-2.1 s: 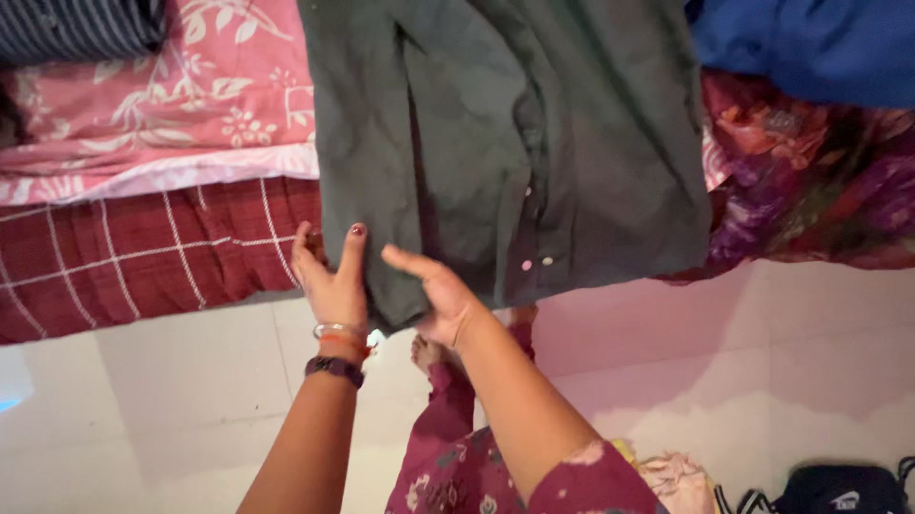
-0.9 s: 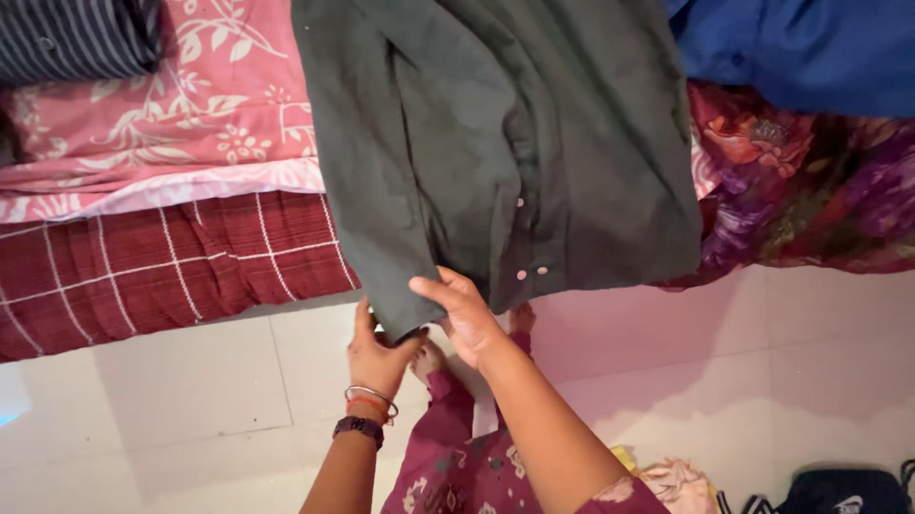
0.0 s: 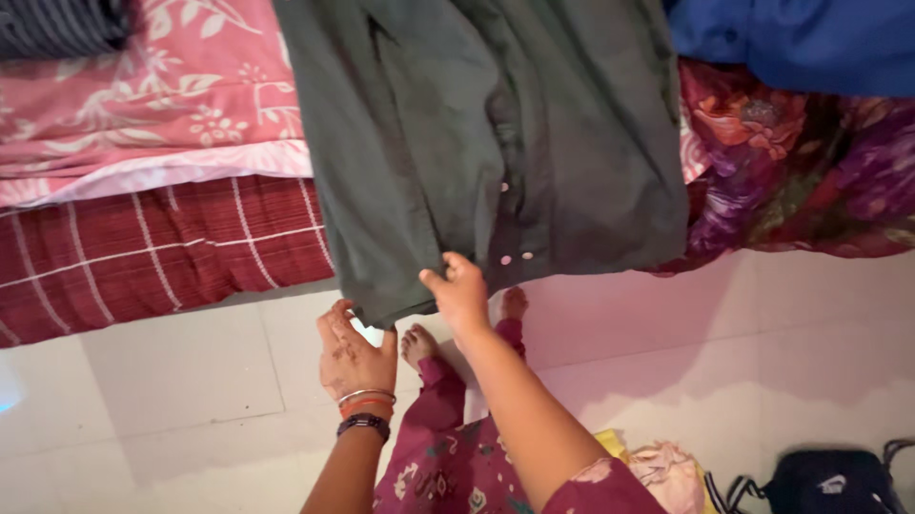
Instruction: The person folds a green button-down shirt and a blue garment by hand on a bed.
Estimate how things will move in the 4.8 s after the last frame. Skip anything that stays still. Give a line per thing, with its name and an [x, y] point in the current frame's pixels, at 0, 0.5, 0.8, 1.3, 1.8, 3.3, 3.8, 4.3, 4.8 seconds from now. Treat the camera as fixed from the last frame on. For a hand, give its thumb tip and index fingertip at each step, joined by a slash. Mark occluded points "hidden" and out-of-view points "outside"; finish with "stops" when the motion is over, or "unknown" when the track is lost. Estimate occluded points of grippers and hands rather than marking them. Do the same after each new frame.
green button-down shirt: [472, 64] [463, 43] [449, 16] [439, 14] [457, 24] outside outside outside outside
left hand: [389, 325]/[350, 299] [414, 265]/[403, 268] [403, 171]/[395, 175] [389, 165]/[375, 177] [410, 144]/[394, 149] outside outside outside outside
right hand: [422, 270]/[434, 254] [417, 208]/[427, 202] [420, 204]/[418, 196] [402, 139]/[402, 130] [399, 52]/[403, 52] outside outside outside outside

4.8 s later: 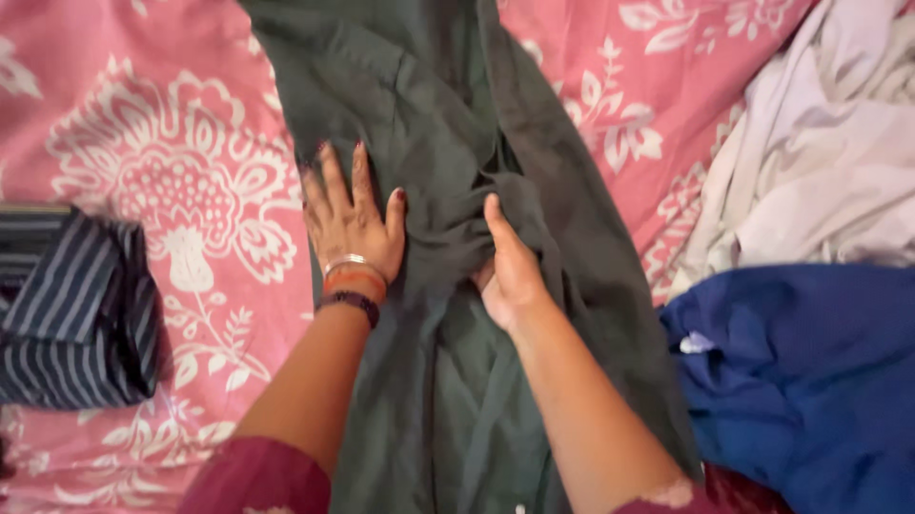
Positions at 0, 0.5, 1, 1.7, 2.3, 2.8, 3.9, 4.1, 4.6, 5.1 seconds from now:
green button-down shirt: [479, 257] [482, 274] [483, 294] [510, 338] [497, 352] [508, 372] [518, 365] [525, 360] [532, 338] [508, 384]
left hand: [403, 194]/[359, 142] [368, 161]/[300, 120] [450, 246]/[431, 194] [464, 369]/[483, 378] [505, 509]/[476, 469] outside outside outside outside outside
right hand: [486, 207]/[464, 207] [477, 204]/[457, 211] [483, 298]/[516, 273] [532, 482]/[567, 444] [524, 504]/[568, 466] outside outside outside outside [572, 502]/[522, 474]

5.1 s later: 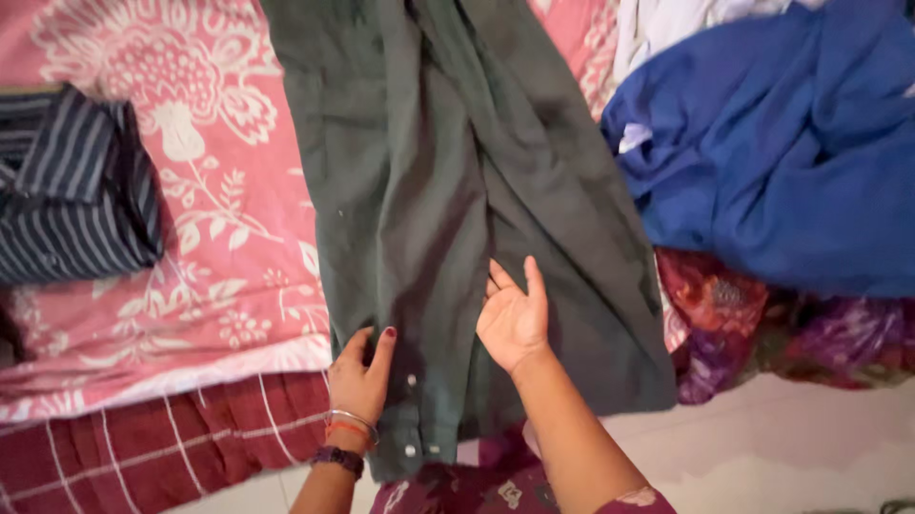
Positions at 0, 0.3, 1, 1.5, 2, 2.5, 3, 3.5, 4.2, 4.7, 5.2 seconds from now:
green button-down shirt: [457, 171] [448, 164] [441, 114] [431, 91] [420, 87] [412, 81] [423, 98] [433, 115] [439, 140] [457, 146] [451, 170]
left hand: [387, 334]/[375, 333] [380, 230]/[396, 238] [391, 75]/[374, 81] outside outside outside outside [327, 132]/[294, 134] [373, 259]/[364, 266] [387, 325]/[378, 345] [380, 393]/[390, 404]
right hand: [523, 262]/[480, 260] [501, 193]/[455, 198] [438, 106]/[433, 107] [414, 72]/[411, 77] [386, 39]/[363, 78] [370, 55]/[360, 75] [416, 75]/[385, 107] [424, 157]/[408, 166] [439, 256]/[429, 266] [447, 313]/[446, 321] [441, 406]/[435, 399]

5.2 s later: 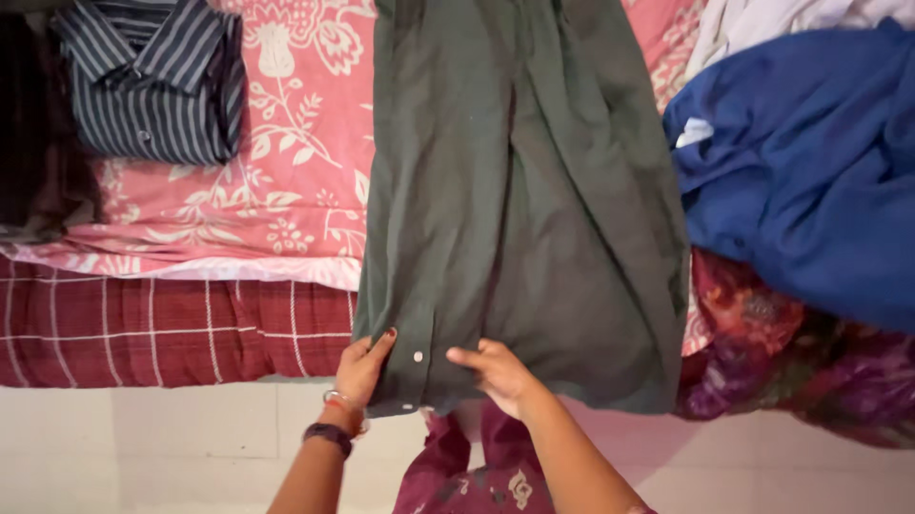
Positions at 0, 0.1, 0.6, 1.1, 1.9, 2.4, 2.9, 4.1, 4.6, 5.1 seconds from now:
green button-down shirt: [518, 128] [524, 124] [536, 131] [548, 157] [521, 152] [528, 149] [506, 148] [521, 175] [502, 153] [491, 141]
left hand: [394, 329]/[400, 344] [396, 339]/[385, 349] [414, 348]/[387, 338] [480, 400]/[472, 345] [539, 287]/[532, 285] [524, 313]/[518, 309] [514, 328]/[505, 307] [530, 345]/[527, 362] [461, 312]/[466, 325] [444, 334]/[430, 325]
right hand: [451, 354]/[445, 348] [455, 353]/[453, 354] [459, 342]/[463, 332] [553, 349]/[559, 327] [611, 321]/[622, 292] [602, 323]/[604, 313] [527, 348]/[544, 326] [546, 386]/[565, 375] [507, 385]/[513, 362] [480, 365]/[484, 344]

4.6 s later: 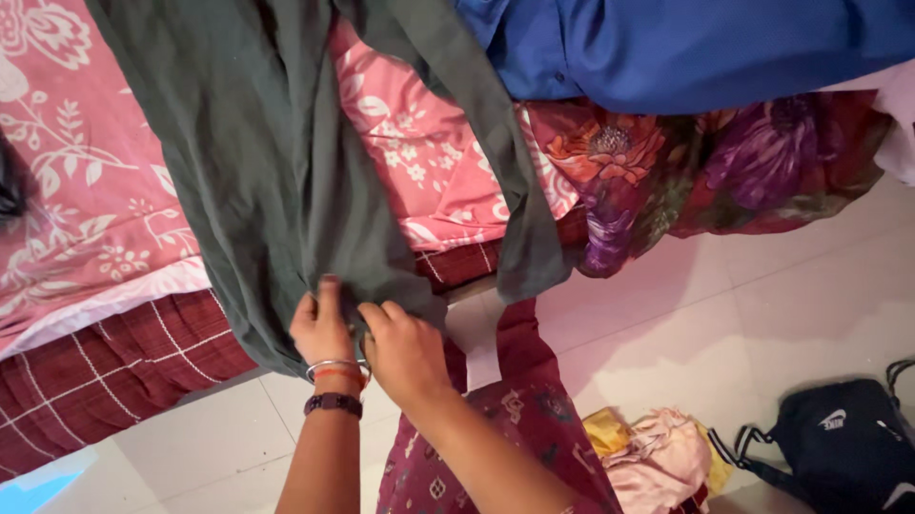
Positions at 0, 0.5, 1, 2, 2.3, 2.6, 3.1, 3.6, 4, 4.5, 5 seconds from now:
green button-down shirt: [250, 100] [243, 92] [214, 89] [219, 16] [195, 8] outside [194, 22] [195, 24] [195, 15] [154, 3] outside
left hand: [312, 283]/[332, 293] [312, 312]/[302, 309] [275, 204]/[270, 195] [249, 75]/[250, 82] [220, 40]/[208, 44] [175, 31]/outside [141, 40]/outside [121, 38]/outside [139, 49]/[118, 11] outside outside
right hand: [367, 334]/[363, 310] [325, 327]/[322, 303] [289, 191]/[295, 154] [267, 59]/[287, 34] [282, 32]/[294, 86] [190, 12]/outside [193, 51]/[181, 16] [164, 23]/[174, 8] [158, 80]/[161, 52] outside outside

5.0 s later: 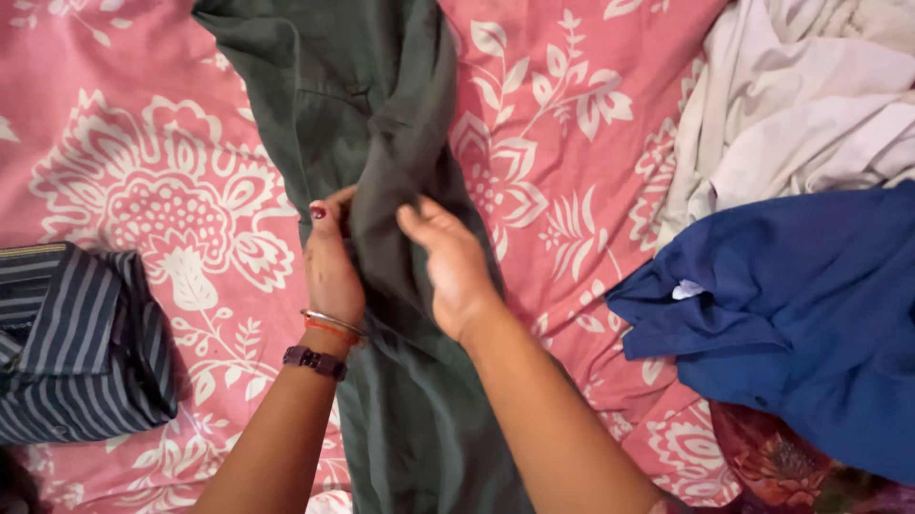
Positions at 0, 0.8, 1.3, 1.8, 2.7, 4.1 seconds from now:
green button-down shirt: [400, 264] [397, 263] [404, 247] [389, 243] [391, 239] [385, 231]
left hand: [319, 199]/[354, 182] [346, 201]/[355, 199] [332, 178]/[340, 192] [329, 125]/[345, 116] [328, 96]/[344, 120] [323, 135]/[302, 143]
right hand: [406, 206]/[386, 196] [413, 201]/[404, 199] [407, 142]/[397, 135] [405, 110]/[396, 107] [378, 108]/[371, 113] [359, 114]/[364, 126]

